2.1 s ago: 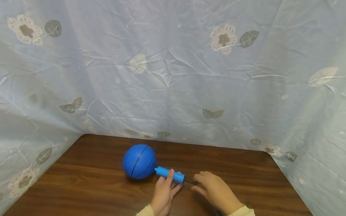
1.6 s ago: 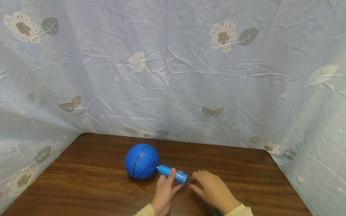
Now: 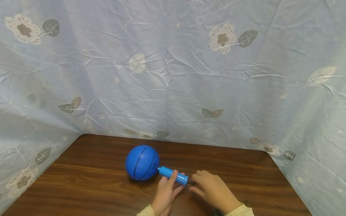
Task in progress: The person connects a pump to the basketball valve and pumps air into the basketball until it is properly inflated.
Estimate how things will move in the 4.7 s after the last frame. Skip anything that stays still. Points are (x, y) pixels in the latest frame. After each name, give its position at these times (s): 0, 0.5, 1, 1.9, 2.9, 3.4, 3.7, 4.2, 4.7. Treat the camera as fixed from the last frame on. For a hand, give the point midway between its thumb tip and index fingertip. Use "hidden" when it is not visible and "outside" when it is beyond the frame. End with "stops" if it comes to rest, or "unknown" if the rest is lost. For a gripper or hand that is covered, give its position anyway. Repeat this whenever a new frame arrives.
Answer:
small blue basketball: (143, 163) (136, 159) (129, 158) (144, 161) (136, 159) (145, 160) (145, 159) (133, 156) (139, 159)
blue hand pump with black plunger: (181, 178) (171, 173) (165, 171) (181, 179) (173, 174) (182, 179) (180, 179) (169, 171) (176, 174)
left hand: (175, 170) (164, 163) (159, 162) (174, 169) (167, 166) (177, 170) (174, 169) (163, 162) (171, 167)
right hand: (189, 186) (195, 185) (197, 186) (191, 188) (197, 187) (190, 189) (192, 190) (199, 189) (196, 189)

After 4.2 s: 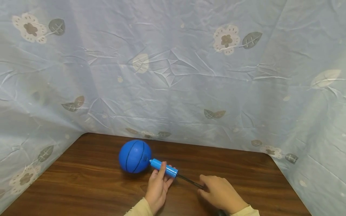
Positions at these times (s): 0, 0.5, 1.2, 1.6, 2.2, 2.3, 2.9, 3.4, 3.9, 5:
small blue basketball: (135, 156) (141, 159) (147, 160) (139, 156) (137, 158) (139, 159) (145, 160) (134, 155) (141, 160) (132, 154)
blue hand pump with black plunger: (170, 171) (177, 174) (183, 179) (173, 170) (174, 173) (177, 174) (182, 177) (168, 168) (178, 175) (165, 166)
left hand: (164, 162) (172, 167) (177, 169) (167, 162) (169, 165) (172, 166) (175, 168) (163, 159) (173, 166) (160, 157)
right hand: (200, 190) (197, 190) (194, 190) (199, 188) (199, 188) (198, 188) (195, 187) (199, 185) (197, 185) (195, 184)

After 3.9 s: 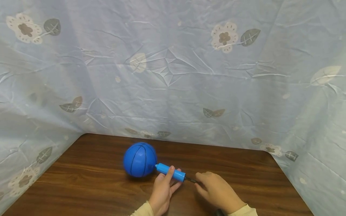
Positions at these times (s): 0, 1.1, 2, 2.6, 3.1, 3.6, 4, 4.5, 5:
small blue basketball: (140, 160) (131, 155) (143, 161) (134, 157) (130, 156) (144, 159) (143, 160) (130, 154) (132, 157)
blue hand pump with black plunger: (177, 175) (164, 165) (181, 177) (168, 168) (166, 168) (180, 177) (177, 175) (164, 165) (169, 168)
left hand: (172, 166) (159, 156) (175, 168) (161, 158) (161, 159) (175, 168) (172, 164) (158, 156) (163, 159)
right hand: (197, 184) (194, 184) (191, 186) (197, 183) (197, 184) (191, 188) (191, 188) (197, 182) (196, 183)

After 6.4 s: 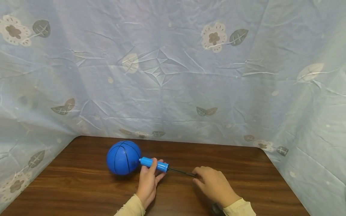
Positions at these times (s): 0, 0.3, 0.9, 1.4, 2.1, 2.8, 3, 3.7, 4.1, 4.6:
small blue basketball: (124, 158) (123, 158) (133, 162) (136, 161) (123, 156) (132, 159) (136, 161) (125, 158) (125, 158) (135, 162)
blue hand pump with black plunger: (161, 166) (160, 166) (172, 174) (174, 175) (159, 166) (169, 172) (173, 177) (161, 166) (163, 170) (174, 177)
left hand: (155, 158) (152, 158) (163, 165) (165, 165) (151, 157) (162, 163) (166, 166) (153, 157) (155, 160) (166, 167)
right hand: (192, 178) (193, 179) (187, 183) (186, 185) (192, 180) (188, 185) (186, 187) (192, 180) (193, 182) (185, 186)

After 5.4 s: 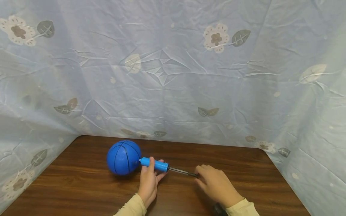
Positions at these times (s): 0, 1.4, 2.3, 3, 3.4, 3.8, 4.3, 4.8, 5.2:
small blue basketball: (124, 158) (130, 161) (131, 161) (134, 161) (124, 159) (127, 160) (137, 163) (135, 160) (123, 158)
blue hand pump with black plunger: (161, 166) (167, 171) (170, 173) (170, 172) (161, 168) (166, 172) (175, 179) (171, 174) (160, 168)
left hand: (151, 157) (159, 161) (163, 164) (163, 162) (151, 158) (157, 162) (167, 166) (161, 162) (150, 158)
right hand: (194, 179) (194, 183) (190, 185) (190, 184) (195, 181) (192, 184) (186, 187) (190, 186) (193, 183)

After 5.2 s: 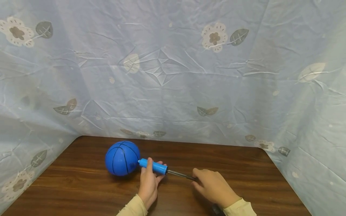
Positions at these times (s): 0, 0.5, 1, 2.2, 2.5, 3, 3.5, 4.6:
small blue basketball: (123, 158) (130, 161) (136, 162) (135, 161) (137, 162) (125, 159) (128, 161) (125, 159)
blue hand pump with black plunger: (159, 168) (168, 174) (174, 175) (173, 172) (175, 173) (162, 166) (168, 169) (162, 167)
left hand: (149, 158) (158, 163) (163, 164) (166, 164) (167, 164) (154, 157) (160, 161) (153, 158)
right hand: (193, 182) (190, 185) (185, 185) (187, 182) (186, 182) (194, 177) (191, 179) (197, 178)

